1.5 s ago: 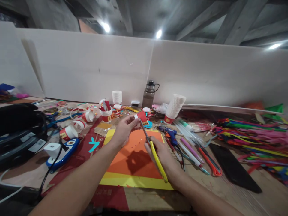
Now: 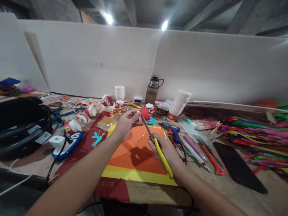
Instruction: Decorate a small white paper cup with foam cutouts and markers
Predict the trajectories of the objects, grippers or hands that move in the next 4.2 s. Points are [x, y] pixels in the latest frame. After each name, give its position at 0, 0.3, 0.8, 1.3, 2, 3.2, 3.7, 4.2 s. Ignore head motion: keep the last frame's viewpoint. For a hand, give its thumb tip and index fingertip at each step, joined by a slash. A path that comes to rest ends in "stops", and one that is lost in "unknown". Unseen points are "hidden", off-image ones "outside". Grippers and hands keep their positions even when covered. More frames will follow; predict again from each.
left hand: [141, 112]/[142, 111] [143, 114]/[142, 111] [142, 114]/[141, 113] [143, 114]/[141, 112] [144, 116]/[142, 111] [144, 118]/[142, 112] [145, 118]/[142, 112] [143, 116]/[141, 114]

